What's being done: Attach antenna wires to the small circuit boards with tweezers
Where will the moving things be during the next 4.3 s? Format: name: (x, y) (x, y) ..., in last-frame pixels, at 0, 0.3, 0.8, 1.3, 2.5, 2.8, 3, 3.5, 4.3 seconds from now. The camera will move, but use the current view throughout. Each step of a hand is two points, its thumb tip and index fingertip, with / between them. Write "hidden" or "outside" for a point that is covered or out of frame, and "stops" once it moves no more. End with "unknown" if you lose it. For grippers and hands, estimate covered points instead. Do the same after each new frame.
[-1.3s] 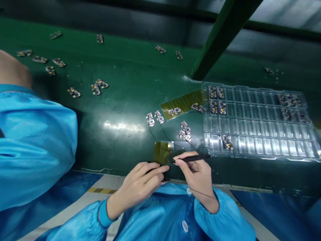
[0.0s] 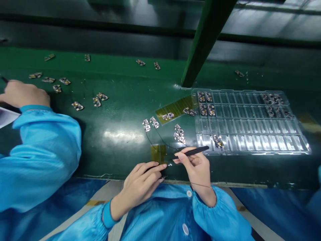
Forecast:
black tweezers: (191, 153) (225, 148) (235, 138) (209, 133) stops
small circuit board with antenna wire: hidden (166, 176) (181, 131) stops
left hand: (160, 177)/(162, 178) (158, 174)/(167, 173) (184, 133)/(183, 125) (178, 128)/(174, 127) (178, 128)/(175, 130) stops
right hand: (179, 152)/(181, 154) (215, 145)/(215, 146) (223, 134)/(225, 135) (195, 130)/(197, 131) stops

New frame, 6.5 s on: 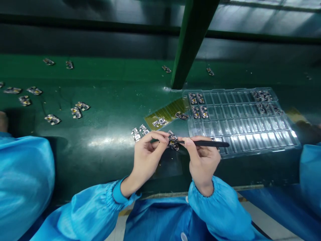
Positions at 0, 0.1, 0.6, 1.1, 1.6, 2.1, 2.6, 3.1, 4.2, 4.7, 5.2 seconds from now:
black tweezers: (204, 143) (204, 144) (203, 149) (205, 156) (208, 152) (194, 136) (188, 141) (198, 146) (209, 153) (207, 154) (184, 167)
small circuit board with antenna wire: (172, 143) (172, 143) (167, 142) (162, 140) (165, 142) (169, 141) (171, 144) (144, 104) (128, 67) stops
left hand: (170, 139)/(167, 143) (170, 139)/(168, 143) (173, 142)/(168, 141) (171, 141)/(163, 139) (172, 144)/(165, 142) (169, 139)/(172, 134) (173, 144)/(177, 137) (145, 103)/(144, 98) (174, 148)/(179, 135) (170, 139)/(170, 137) (168, 139)/(168, 134)
right hand: (186, 139)/(190, 140) (186, 140)/(190, 140) (184, 143)/(188, 142) (187, 149)/(191, 148) (192, 145)/(196, 145) (187, 138)/(182, 141) (174, 143)/(176, 148) (187, 142)/(187, 139) (199, 152)/(195, 149) (198, 151)/(193, 149) (172, 170)/(169, 168)

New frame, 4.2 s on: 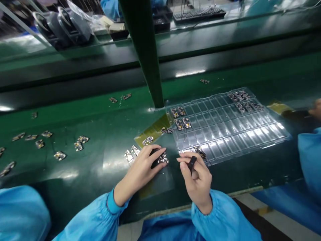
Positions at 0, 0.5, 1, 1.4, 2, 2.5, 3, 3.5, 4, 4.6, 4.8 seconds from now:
black tweezers: (191, 163) (189, 164) (172, 181) (170, 188) (169, 188) (168, 190) (168, 186) (179, 196) (194, 176) (207, 157) (189, 150)
small circuit board with antenna wire: (162, 155) (162, 155) (160, 153) (158, 152) (148, 187) (151, 185) (150, 186) (152, 187) (136, 173) (163, 154) (162, 155)
left hand: (164, 163)/(167, 150) (160, 155)/(160, 153) (158, 155)/(157, 151) (157, 154)/(155, 152) (145, 189)/(144, 189) (147, 188)/(147, 188) (148, 188)/(147, 189) (149, 190)/(148, 191) (135, 175)/(132, 174) (161, 152)/(159, 147) (161, 155)/(158, 150)
right hand: (183, 164)/(178, 162) (182, 163)/(177, 162) (161, 185)/(159, 184) (161, 193)/(159, 190) (159, 193)/(158, 192) (160, 195)/(157, 195) (160, 192)/(159, 191) (166, 201)/(167, 199) (182, 177)/(183, 176) (191, 156)/(193, 155) (177, 150)/(181, 149)

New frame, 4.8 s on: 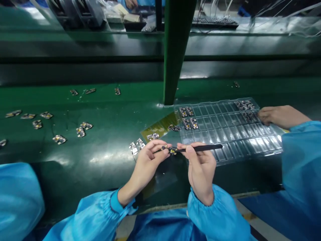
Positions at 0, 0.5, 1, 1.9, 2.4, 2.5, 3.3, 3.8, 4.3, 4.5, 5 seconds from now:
black tweezers: (200, 148) (197, 147) (197, 148) (194, 169) (183, 157) (180, 159) (184, 154) (186, 158) (194, 153) (194, 154) (189, 173)
small circuit board with antenna wire: (170, 151) (172, 153) (173, 153) (163, 155) (165, 154) (162, 153) (119, 92) (111, 92) stops
small circuit board with antenna wire: (162, 153) (162, 153) (162, 153) (162, 153) (162, 153) (162, 153) (162, 153) (162, 153) (160, 153) (156, 151) (155, 147)
left hand: (170, 150)/(166, 145) (170, 153)/(169, 147) (171, 153)/(168, 147) (167, 153)/(160, 153) (166, 153)/(162, 146) (166, 153)/(164, 148) (128, 90)/(119, 84) (133, 102)/(131, 98) (162, 154)/(161, 151) (162, 154)/(161, 151) (161, 148)/(158, 148)
right hand: (188, 146)/(191, 146) (183, 145)/(187, 147) (185, 145)/(188, 147) (176, 162)/(177, 160) (177, 153)/(174, 154) (173, 154)/(171, 158) (179, 151)/(176, 152) (181, 153)/(176, 152) (186, 152)/(181, 153) (186, 152)/(181, 153) (177, 175)/(172, 178)

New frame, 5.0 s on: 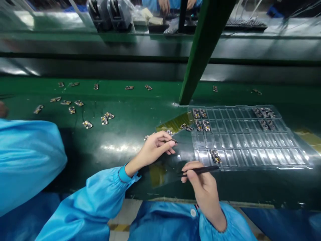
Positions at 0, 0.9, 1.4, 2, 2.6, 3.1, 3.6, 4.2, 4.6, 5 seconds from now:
black tweezers: (201, 171) (186, 170) (206, 184) (198, 169) (198, 167) (206, 165) (264, 152) (205, 151) (203, 149) (202, 150)
small circuit board with antenna wire: (171, 141) (154, 142) (169, 162) hidden hidden hidden (180, 150) (176, 146) stops
left hand: (176, 143)/(172, 143) (157, 141)/(158, 145) (170, 162)/(170, 164) (178, 192)/(177, 193) (179, 191)/(178, 193) (177, 190)/(178, 191) (181, 149)/(181, 146) (173, 143)/(169, 138) (174, 145)/(171, 140) (174, 145)/(171, 142)
right hand: (188, 171)/(184, 172) (174, 173)/(173, 172) (191, 181)/(190, 177) (187, 168)/(186, 165) (186, 165)/(185, 166) (194, 161)/(193, 163) (255, 144)/(252, 146) (192, 148)/(192, 150) (190, 145)/(191, 147) (189, 146)/(191, 147)

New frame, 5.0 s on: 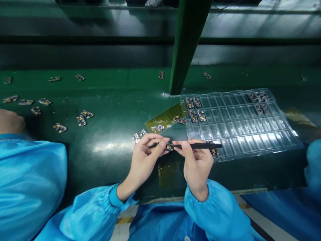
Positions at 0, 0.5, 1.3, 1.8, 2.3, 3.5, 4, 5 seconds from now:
black tweezers: (199, 146) (198, 147) (200, 172) (178, 156) (187, 151) (185, 150) (185, 157) (214, 178)
small circuit board with antenna wire: (169, 147) (168, 147) (163, 147) (159, 149) (169, 151) (169, 152) (148, 112) (140, 82)
left hand: (166, 142)/(163, 139) (165, 142)/(163, 140) (167, 146)/(161, 140) (167, 148)/(161, 145) (167, 145)/(168, 143) (168, 148)/(168, 146) (147, 110)/(146, 109) (158, 130)/(156, 124)
right hand: (183, 142)/(186, 143) (183, 142)/(186, 144) (179, 161)/(184, 157) (170, 155)/(168, 158) (174, 149)/(172, 156) (172, 150)/(173, 154) (171, 156)/(172, 157) (203, 171)/(193, 175)

